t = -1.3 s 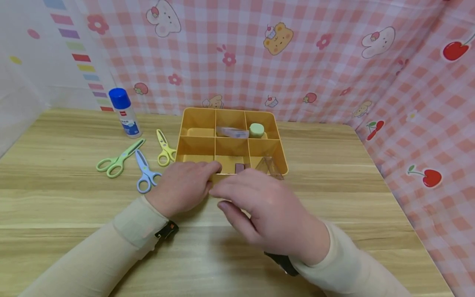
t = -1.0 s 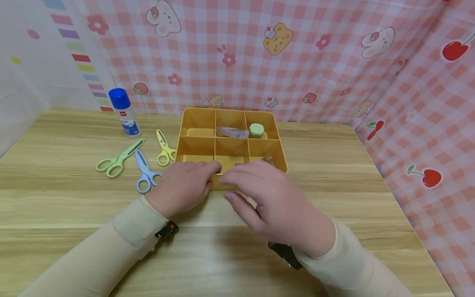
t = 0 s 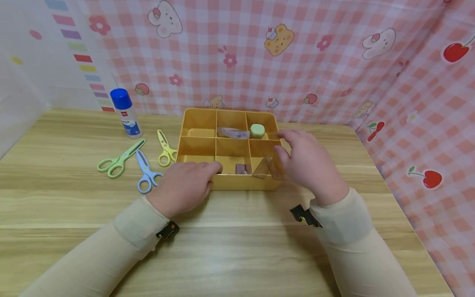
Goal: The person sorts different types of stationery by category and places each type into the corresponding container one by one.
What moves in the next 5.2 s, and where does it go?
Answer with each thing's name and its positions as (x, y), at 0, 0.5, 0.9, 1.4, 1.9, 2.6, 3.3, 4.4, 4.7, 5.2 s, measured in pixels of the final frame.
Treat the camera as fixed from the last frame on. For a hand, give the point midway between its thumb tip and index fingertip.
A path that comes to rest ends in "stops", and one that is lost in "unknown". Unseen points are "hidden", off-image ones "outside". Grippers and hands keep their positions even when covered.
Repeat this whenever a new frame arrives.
left hand: (213, 176) (213, 176) (213, 175) (213, 175) (213, 176) (212, 176) (172, 149) (124, 164) (124, 165) (130, 160)
right hand: (273, 142) (274, 146) (268, 150) (268, 150) (275, 150) (277, 156) stops

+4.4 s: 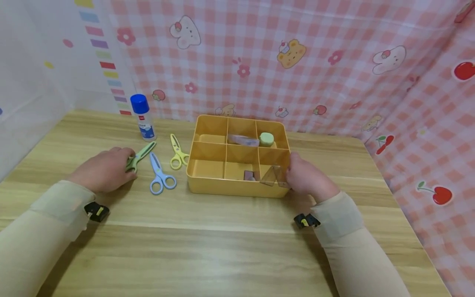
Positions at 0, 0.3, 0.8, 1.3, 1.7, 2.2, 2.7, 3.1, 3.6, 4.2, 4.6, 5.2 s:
green scissors: (138, 158) (137, 157) (141, 154) (174, 158) (184, 163) (189, 168) (192, 166) (194, 166) (198, 167) stops
left hand: (139, 165) (139, 165) (145, 161) (173, 166) (183, 171) (188, 173) (192, 172) (197, 172) (202, 172) (205, 171) (187, 149) (176, 181)

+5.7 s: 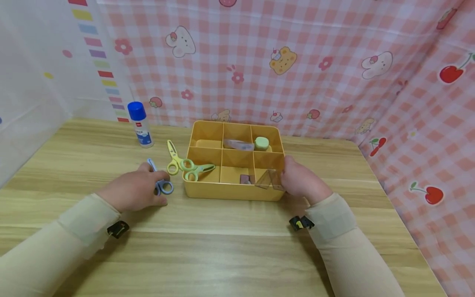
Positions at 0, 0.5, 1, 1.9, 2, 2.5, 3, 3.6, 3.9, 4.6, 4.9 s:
blue scissors: (160, 181) (163, 187) (163, 188) (168, 183) (168, 182) (166, 179) (164, 165) (161, 144) (174, 142) (197, 154) (201, 157)
left hand: (172, 189) (172, 189) (171, 189) (169, 179) (169, 179) (167, 175) (164, 169) (166, 162) (173, 161) (187, 162) (192, 163)

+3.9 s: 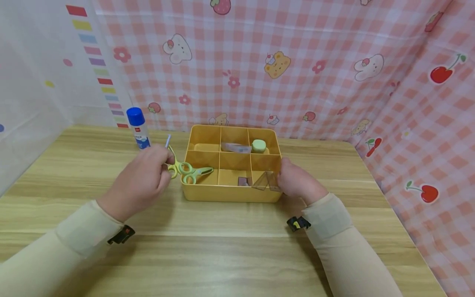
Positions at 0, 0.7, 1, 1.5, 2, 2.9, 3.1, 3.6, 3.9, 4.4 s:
blue scissors: (168, 143) (189, 153) (193, 156) (195, 163) (191, 170) (191, 170) (192, 172) (193, 173) stops
left hand: (171, 164) (185, 164) (189, 165) (190, 168) (188, 166) (190, 169) (191, 169) (194, 170) stops

